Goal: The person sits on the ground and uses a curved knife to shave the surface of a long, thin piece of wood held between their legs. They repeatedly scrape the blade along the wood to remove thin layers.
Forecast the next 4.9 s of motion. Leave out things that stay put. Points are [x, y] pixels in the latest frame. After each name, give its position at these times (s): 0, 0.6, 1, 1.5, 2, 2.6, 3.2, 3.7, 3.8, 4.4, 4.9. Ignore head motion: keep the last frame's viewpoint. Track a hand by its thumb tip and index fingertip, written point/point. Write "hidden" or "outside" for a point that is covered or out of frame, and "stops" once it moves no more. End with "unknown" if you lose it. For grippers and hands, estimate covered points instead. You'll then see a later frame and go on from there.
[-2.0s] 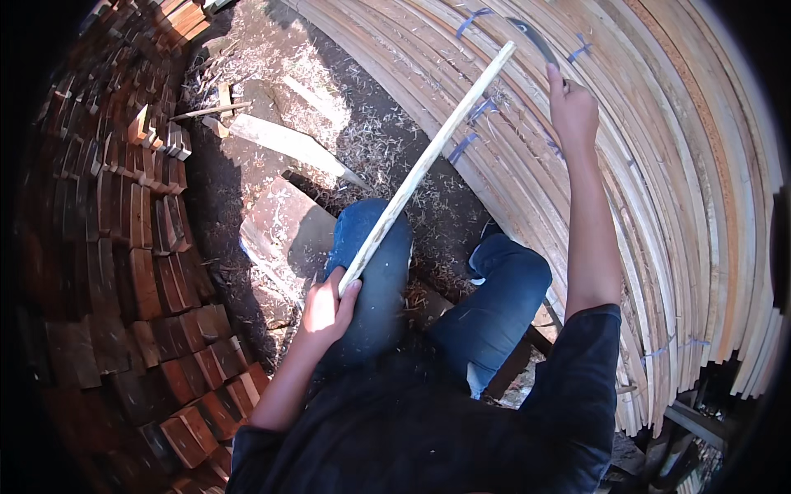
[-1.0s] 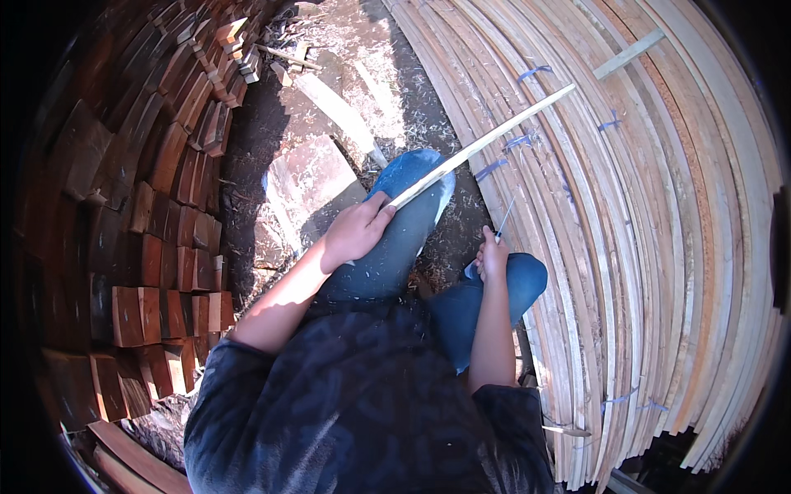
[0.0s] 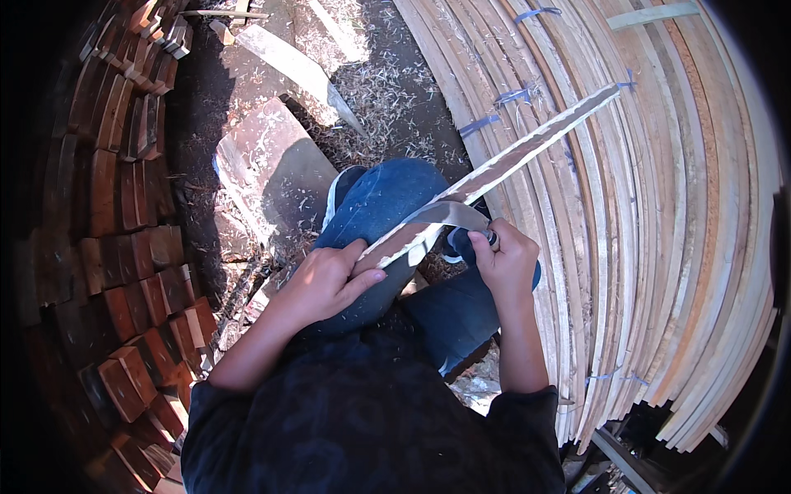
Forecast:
long thin wooden strip: [476, 185] [465, 191] [472, 171] [470, 167] [466, 155] [461, 148] [454, 138] [450, 134] [451, 141] [468, 155] [464, 157]
curved knife with wooden handle: [460, 216] [499, 183] [490, 192] [454, 191] [444, 200] [585, 99] [575, 95] [605, 149] [550, 175] [535, 169] [453, 192]
left hand: [378, 274]/[358, 263] [382, 272]/[359, 263] [383, 264]/[364, 254] [380, 262]/[360, 255] [372, 253]/[359, 243] [368, 254]/[358, 243] [357, 250]/[349, 246] [356, 246]/[348, 242] [358, 251]/[352, 244] [373, 255]/[350, 253] [373, 249]/[351, 249]
right hand: [464, 232]/[491, 240] [500, 198]/[525, 206] [490, 199]/[530, 204] [466, 199]/[498, 203] [456, 204]/[496, 199] [580, 117]/[578, 144] [572, 112]/[574, 134] [595, 161]/[573, 180] [544, 187]/[520, 207] [527, 187]/[513, 208] [460, 201]/[493, 210]

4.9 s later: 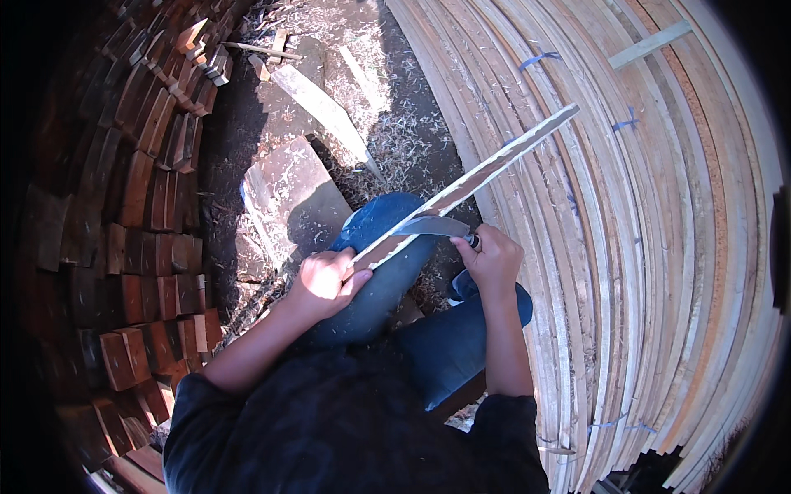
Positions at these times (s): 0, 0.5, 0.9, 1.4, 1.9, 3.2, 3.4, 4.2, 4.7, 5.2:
long thin wooden strip: [455, 194] [460, 189] [455, 192] [452, 187] [461, 181] [443, 187] [452, 183] [451, 187] [448, 197] [398, 228]
curved knife with wooden handle: [445, 227] [467, 205] [504, 185] [484, 177] [458, 193] [480, 175] [561, 126] [529, 198] [542, 211] [490, 252]
left hand: [367, 272]/[347, 270] [367, 272]/[346, 270] [365, 268]/[349, 260] [362, 267]/[345, 264] [360, 267]/[348, 259] [357, 263]/[346, 261] [360, 266]/[345, 265] [364, 263]/[347, 261] [379, 270]/[356, 260] [355, 294]/[339, 248]
right hand: [451, 235]/[483, 246] [469, 216]/[491, 230] [504, 197]/[521, 216] [485, 194]/[508, 209] [474, 198]/[501, 208] [493, 182]/[516, 188] [555, 143]/[561, 164] [523, 217]/[517, 241] [529, 225]/[532, 226] [476, 279]/[481, 276]

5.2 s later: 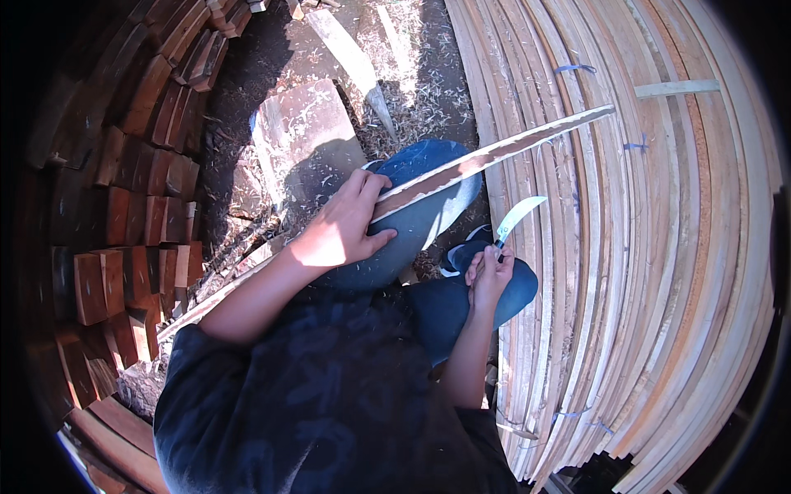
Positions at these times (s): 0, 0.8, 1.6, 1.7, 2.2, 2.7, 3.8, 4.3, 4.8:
long thin wooden strip: [451, 174] [447, 196] [445, 201] [435, 205] [442, 201] [442, 199] stops
curved knife with wooden handle: [509, 222] [538, 212] [537, 192] [464, 219] [517, 217] [520, 202] [513, 205] [497, 206] [550, 200]
left hand: [391, 232]/[386, 182] [334, 260]/[325, 252] [322, 259]/[317, 254] stops
right hand: [493, 245]/[496, 243] [508, 256]/[522, 242] [503, 243]/[513, 224] [488, 255]/[498, 233] [523, 257]/[532, 233] [532, 239]/[542, 217] [520, 246]/[528, 220] [508, 244]/[518, 218] [527, 240]/[534, 222]

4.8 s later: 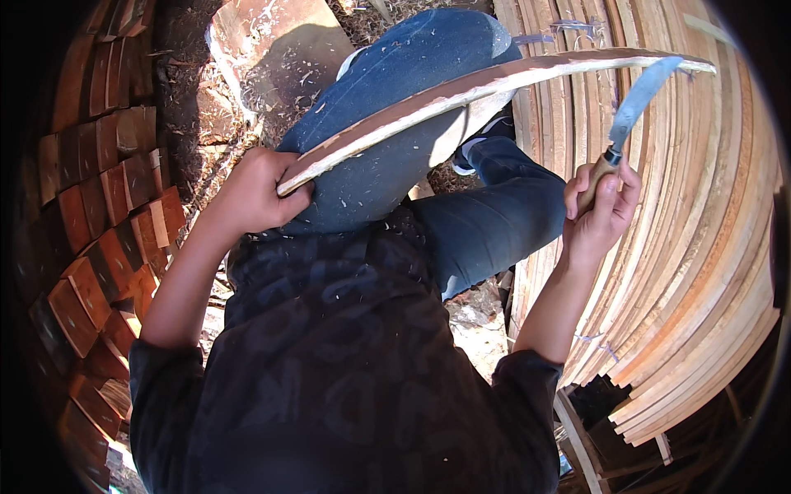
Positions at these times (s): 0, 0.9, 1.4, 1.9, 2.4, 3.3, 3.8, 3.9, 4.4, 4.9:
long thin wooden strip: [460, 91] [461, 89] [469, 89] [464, 87] [467, 84] [469, 80] stops
curved knife with wooden handle: [623, 126] [627, 122] [581, 117] [566, 110] [540, 111] [615, 120] [580, 115] [628, 124] [563, 105] [518, 109]
right hand: [587, 172]/[597, 148] [590, 164]/[602, 139] [575, 167]/[590, 144] [572, 165]/[585, 143] [541, 176]/[552, 153] [593, 164]/[591, 142] [585, 161]/[594, 141] [597, 160]/[608, 142] [571, 155]/[580, 130] [534, 158]/[542, 134]

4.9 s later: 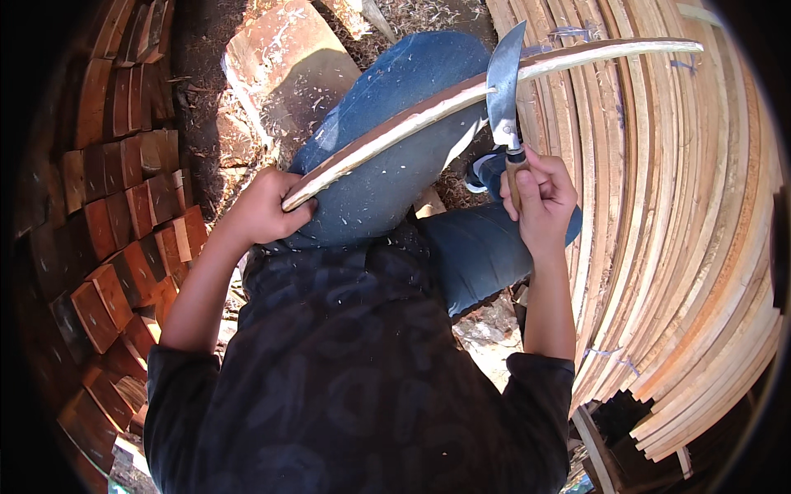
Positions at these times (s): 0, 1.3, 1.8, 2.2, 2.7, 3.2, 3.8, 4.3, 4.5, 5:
curved knife with wooden handle: [504, 121] [529, 116] [498, 121] [580, 116] [420, 158] [512, 127] [509, 127] [464, 138] [575, 120] [590, 118]
right hand: [525, 168]/[530, 143] [548, 163]/[555, 143] [503, 180]/[522, 151] [532, 170]/[557, 145] [478, 195]/[486, 167] [525, 184]/[544, 154] [524, 180]/[538, 154] [507, 188]/[521, 162] [529, 182]/[552, 153] [546, 173]/[568, 148]

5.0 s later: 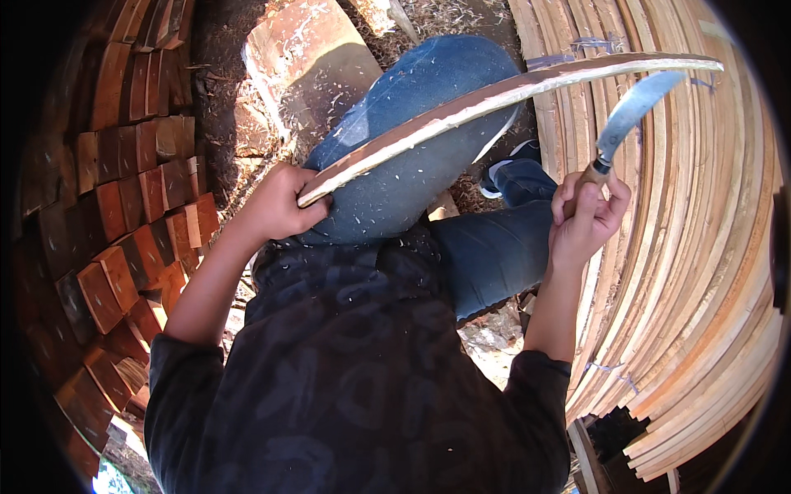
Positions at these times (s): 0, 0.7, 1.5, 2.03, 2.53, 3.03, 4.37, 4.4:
curved knife with wooden handle: [612, 136] [522, 141] [521, 142] [518, 138] [543, 142] [541, 137] [542, 131] [549, 133]
right hand: [564, 187]/[589, 165] [537, 195]/[559, 167] [550, 192]/[573, 164] [531, 194]/[552, 163] [542, 201]/[565, 173] [554, 200]/[574, 172] [529, 194]/[549, 165] [549, 190]/[572, 164]

